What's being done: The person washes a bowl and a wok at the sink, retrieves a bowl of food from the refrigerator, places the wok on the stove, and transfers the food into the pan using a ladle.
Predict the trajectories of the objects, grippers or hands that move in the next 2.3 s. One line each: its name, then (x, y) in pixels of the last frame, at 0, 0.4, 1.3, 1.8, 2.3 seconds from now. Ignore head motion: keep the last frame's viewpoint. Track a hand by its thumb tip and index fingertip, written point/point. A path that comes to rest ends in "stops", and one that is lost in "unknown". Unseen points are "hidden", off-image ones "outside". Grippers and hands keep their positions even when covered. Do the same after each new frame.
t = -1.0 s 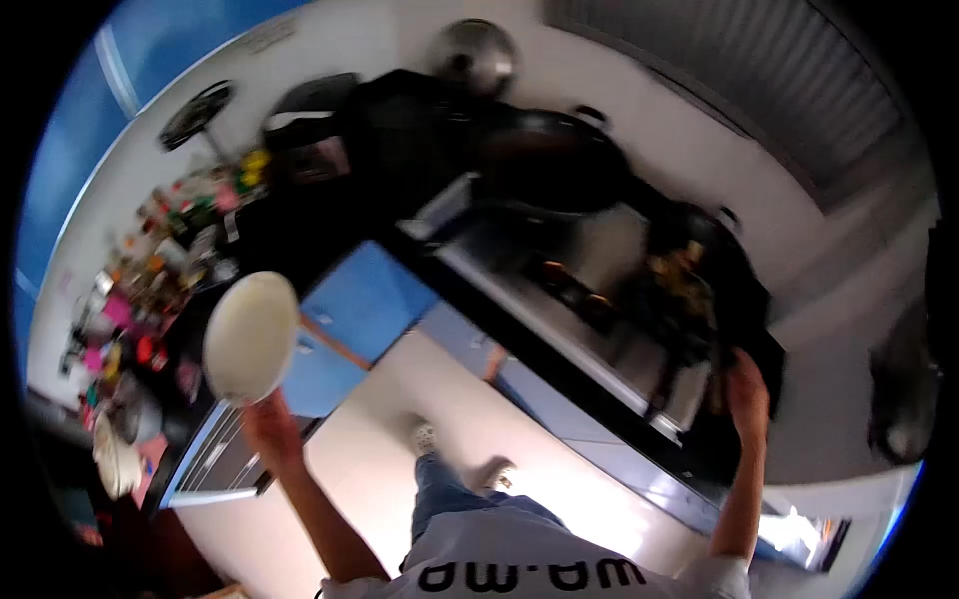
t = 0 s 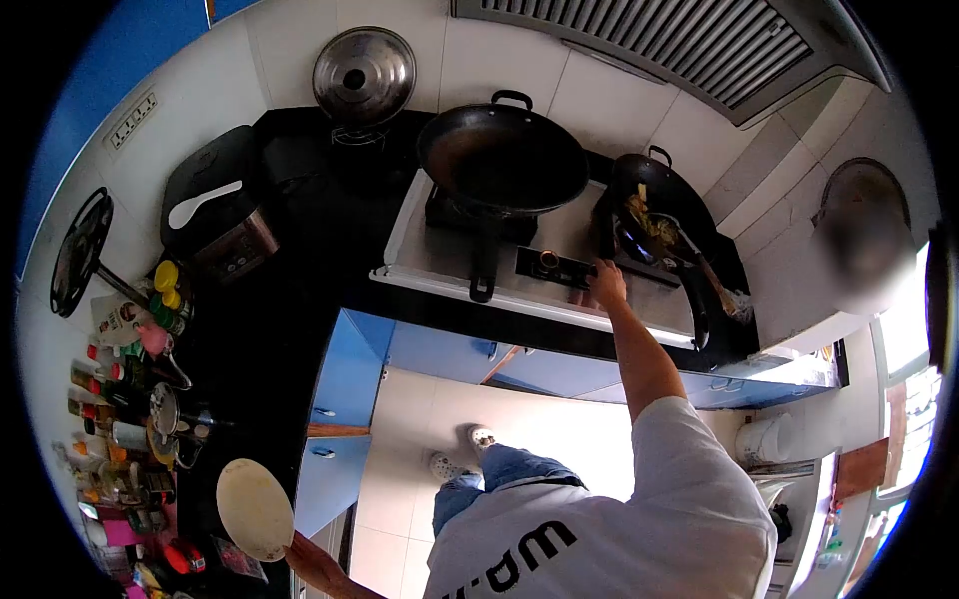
left hand: (280, 548)/(279, 531) (279, 551)/(278, 536) (264, 562)/(263, 564) (246, 582)/(237, 585) (205, 484)/(193, 483)
right hand: (589, 278)/(594, 262) (590, 281)/(592, 261) (596, 284)/(589, 261) (567, 312)/(568, 291) (227, 248)/(215, 228)

